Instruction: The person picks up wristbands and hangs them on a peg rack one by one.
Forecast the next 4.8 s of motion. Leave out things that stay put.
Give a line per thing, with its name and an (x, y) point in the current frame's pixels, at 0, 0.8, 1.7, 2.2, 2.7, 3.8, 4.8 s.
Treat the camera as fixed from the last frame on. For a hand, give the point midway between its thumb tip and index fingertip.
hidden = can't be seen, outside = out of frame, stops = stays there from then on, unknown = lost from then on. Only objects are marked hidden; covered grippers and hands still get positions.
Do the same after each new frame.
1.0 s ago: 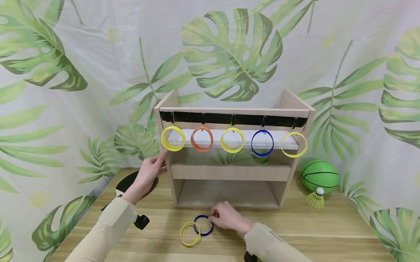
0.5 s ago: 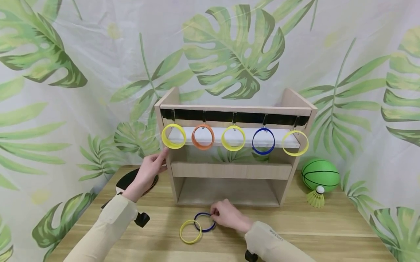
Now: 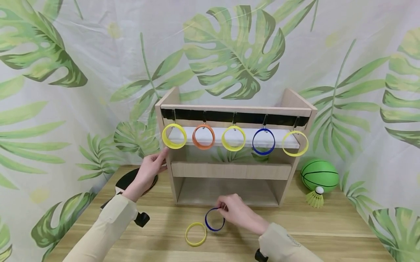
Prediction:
blue wristband: (215, 219) (253, 158) (262, 140) stops
yellow wristband: (196, 234) (196, 234) (196, 234) (196, 234) (196, 234) (202, 232) (274, 161)
right hand: (210, 208) (251, 149) (261, 132) (223, 186) (201, 225) (198, 218) (272, 151)

